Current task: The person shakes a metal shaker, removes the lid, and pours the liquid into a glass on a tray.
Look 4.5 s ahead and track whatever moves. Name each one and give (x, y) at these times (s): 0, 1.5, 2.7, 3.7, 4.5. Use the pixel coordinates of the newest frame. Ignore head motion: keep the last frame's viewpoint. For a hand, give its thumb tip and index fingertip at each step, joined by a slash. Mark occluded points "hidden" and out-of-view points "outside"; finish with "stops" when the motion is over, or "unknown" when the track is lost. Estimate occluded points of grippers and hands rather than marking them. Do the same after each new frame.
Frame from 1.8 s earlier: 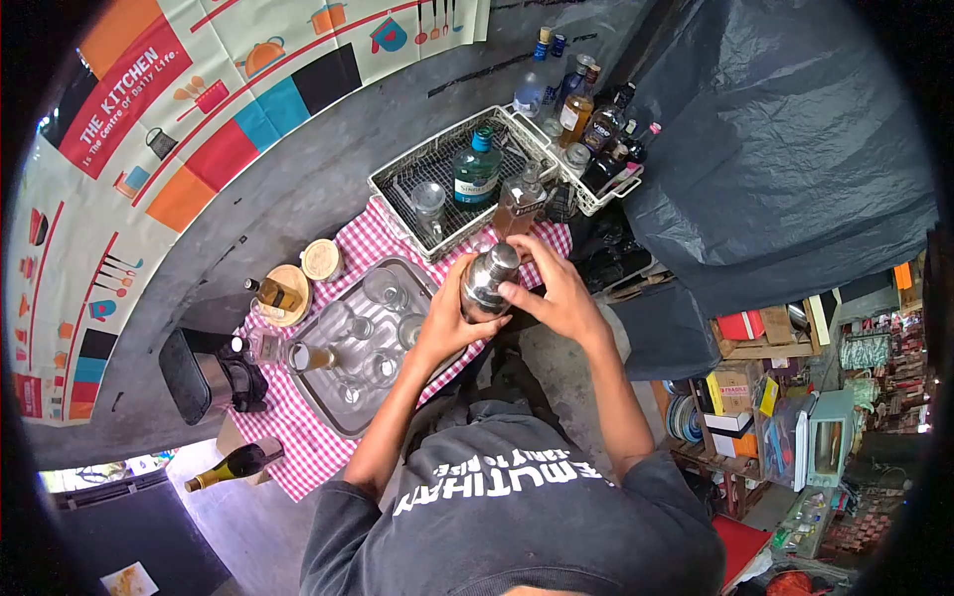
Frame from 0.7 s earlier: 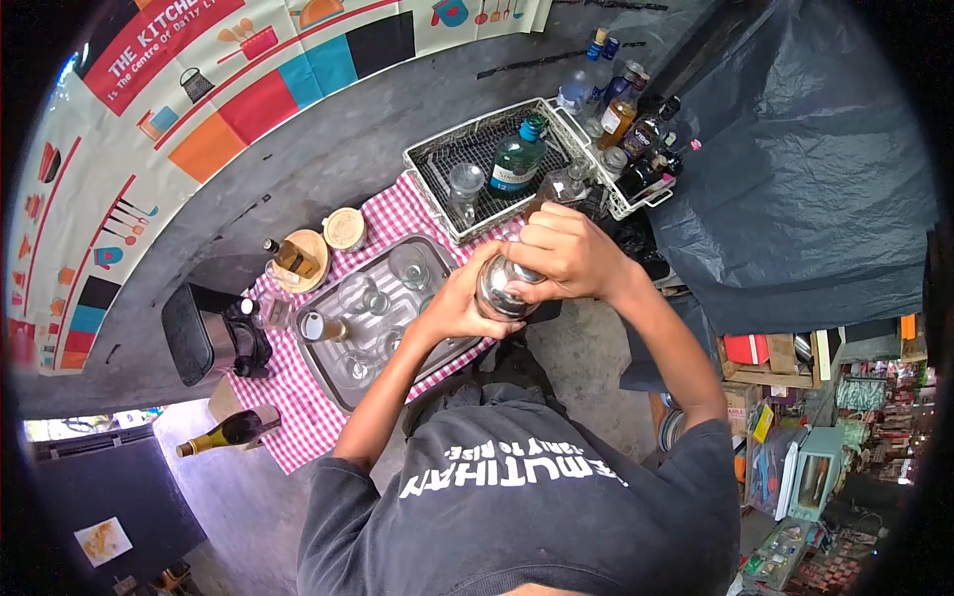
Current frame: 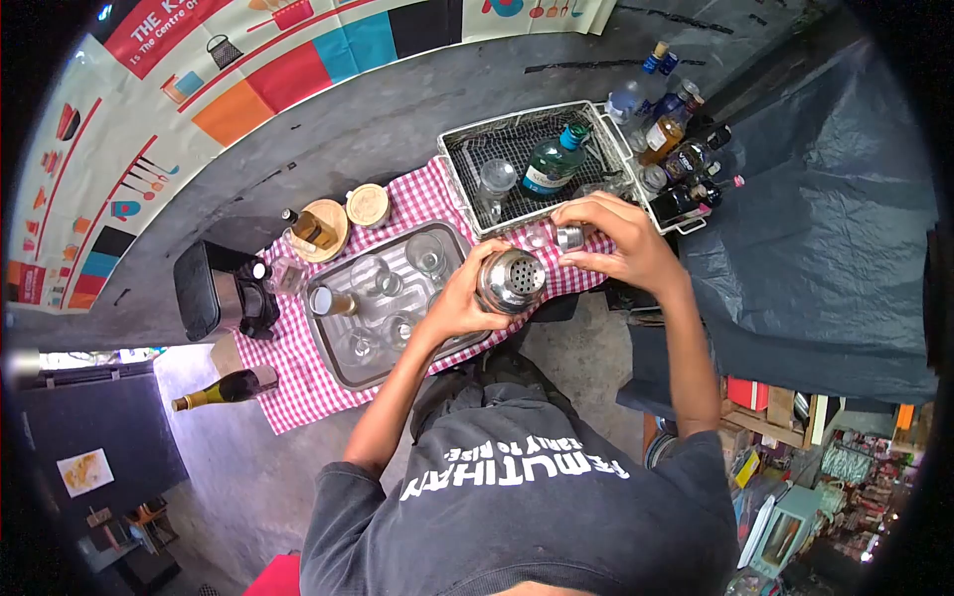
metal cocktail shaker: (510, 282) (466, 298) (462, 272) (458, 264) (439, 307)
small metal shaker cap: (568, 235) (499, 263) stops
left hand: (511, 324)/(503, 245) (493, 313)/(442, 275) (404, 306)/(354, 303) (400, 286)/(372, 264) (396, 300)/(357, 267)
right hand: (566, 260)/(563, 221) (509, 292)/(499, 243) (451, 307)/(456, 242) (433, 293)/(461, 238) (426, 344)/(437, 276)

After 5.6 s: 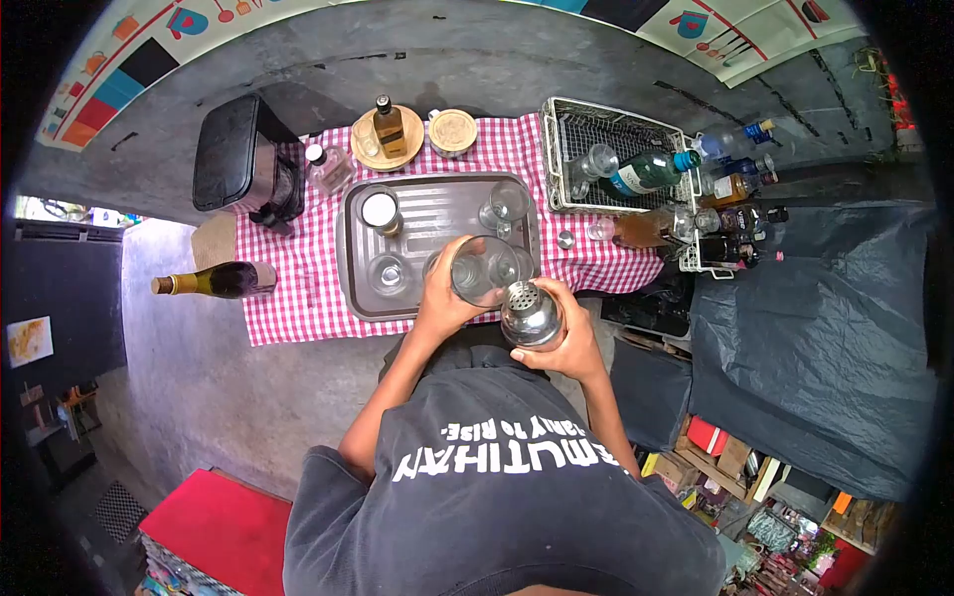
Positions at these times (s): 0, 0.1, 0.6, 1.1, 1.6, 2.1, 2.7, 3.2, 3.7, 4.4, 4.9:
metal cocktail shaker: (531, 316) (530, 318) (523, 325) (516, 333) (519, 336) (527, 338) (530, 329) stops
tall clear wide-rimmed glass: (484, 271) (485, 273) (478, 280) (475, 288) (480, 290) (488, 291) (490, 284) stops
left hand: (504, 296)/(475, 238) (502, 296)/(475, 240) (498, 301)/(473, 248) (492, 308)/(469, 256) (494, 308)/(472, 257) (500, 309)/(482, 259) (504, 305)/(483, 250) stops
right hand: (514, 356)/(533, 283) (512, 358)/(533, 284) (505, 363)/(523, 291) (499, 370)/(520, 304) (500, 379)/(520, 306) (510, 374)/(526, 309) (514, 368)/(528, 292) (517, 364)/(526, 290) stops

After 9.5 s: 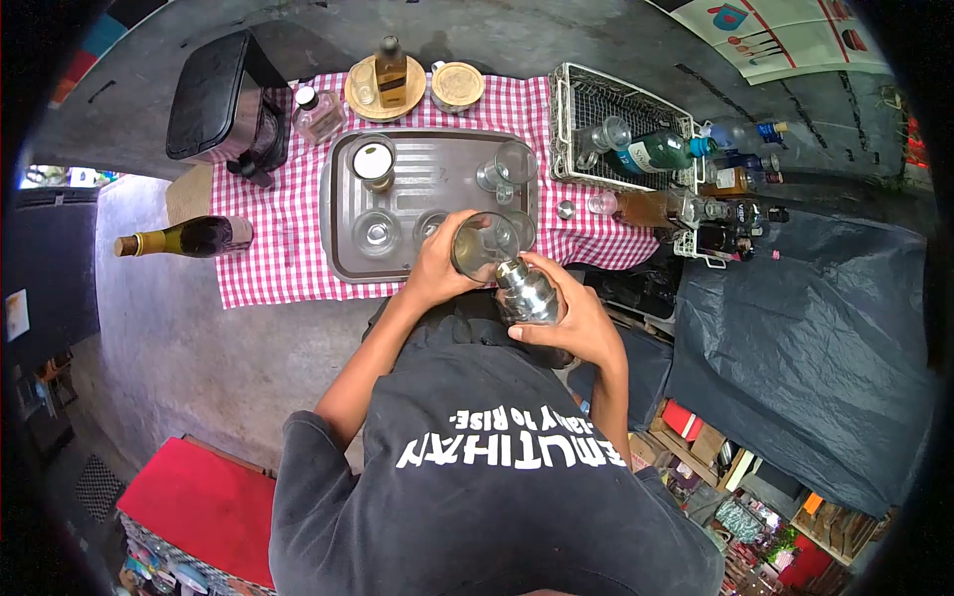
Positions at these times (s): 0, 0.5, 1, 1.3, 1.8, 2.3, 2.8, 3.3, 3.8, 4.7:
metal cocktail shaker: (529, 298) (531, 311) (555, 337) (579, 357) (600, 382) (612, 386) (615, 386) (619, 384) (616, 384) (625, 374)
tall clear wide-rimmed glass: (483, 247) (485, 260) (510, 279) (537, 296) (565, 324) (578, 330) (584, 335) (585, 336) (585, 335) (589, 323)
left hand: (498, 269)/(480, 213) (499, 281)/(483, 225) (520, 302)/(511, 246) (546, 317)/(542, 259) (570, 343)/(573, 291) (583, 350)/(586, 301) (588, 350)/(593, 305) (588, 350)/(592, 305) (588, 350)/(594, 306) (596, 342)/(595, 293)
right hand: (515, 336)/(527, 258) (517, 347)/(526, 273) (537, 372)/(556, 298) (562, 390)/(583, 317) (584, 414)/(605, 346) (596, 413)/(619, 349) (602, 413)/(619, 352) (606, 413)/(620, 351) (604, 412)/(617, 353) (612, 401)/(626, 340)

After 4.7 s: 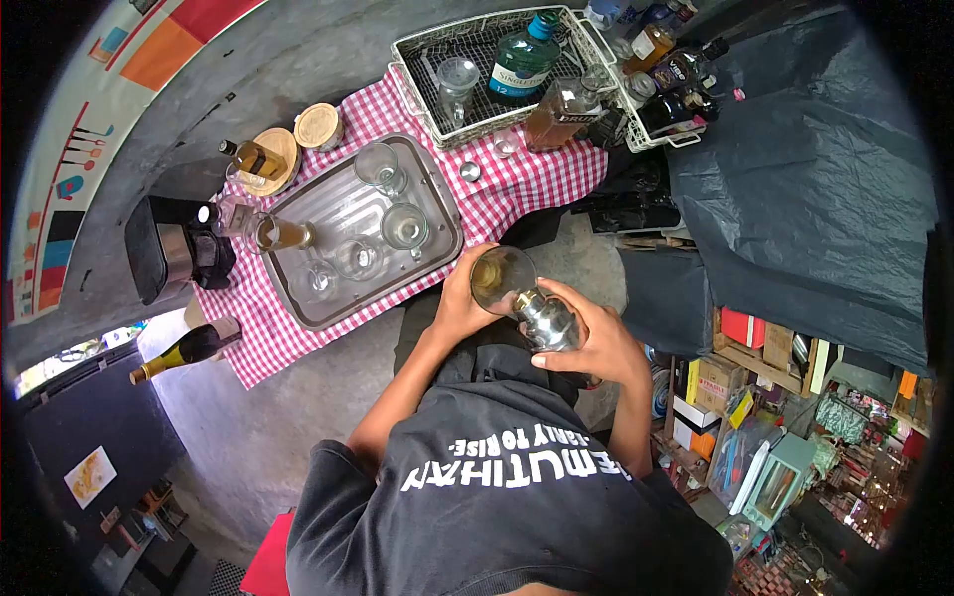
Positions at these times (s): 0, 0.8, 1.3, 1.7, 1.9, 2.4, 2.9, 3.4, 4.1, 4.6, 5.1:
metal cocktail shaker: (552, 323) (541, 311) (539, 306) (541, 307) (542, 309) (537, 308) (538, 312) stops
tall clear wide-rimmed glass: (501, 280) (493, 268) (491, 263) (493, 265) (493, 266) stops
right hand: (538, 364)/(544, 283) (529, 350)/(537, 271) (525, 346)/(533, 269) (528, 345)/(535, 270) (531, 348)/(535, 268) (526, 348)/(531, 269) (529, 352)/(532, 272) (529, 357)/(536, 281) (527, 361)/(534, 282) (524, 358)/(531, 276) (528, 355)/(536, 274)

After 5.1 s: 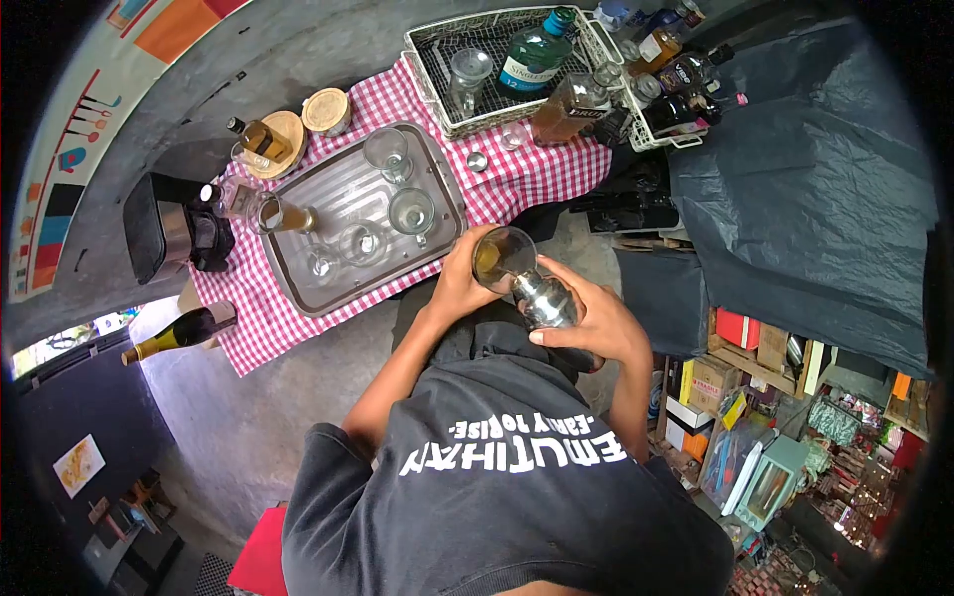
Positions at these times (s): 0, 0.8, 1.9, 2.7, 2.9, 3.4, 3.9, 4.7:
metal cocktail shaker: (547, 304) (556, 309) (555, 301) stops
tall clear wide-rimmed glass: (502, 259) (513, 263) (510, 258) (517, 253) (520, 251) (520, 250) (517, 251) (513, 251)
right hand: (537, 339)/(545, 260) (544, 348)/(555, 286) (547, 339)/(550, 265) (555, 336)/(559, 261) (556, 334)/(561, 260) (556, 331)/(561, 260) (553, 334)/(556, 262) (548, 334)/(552, 264)

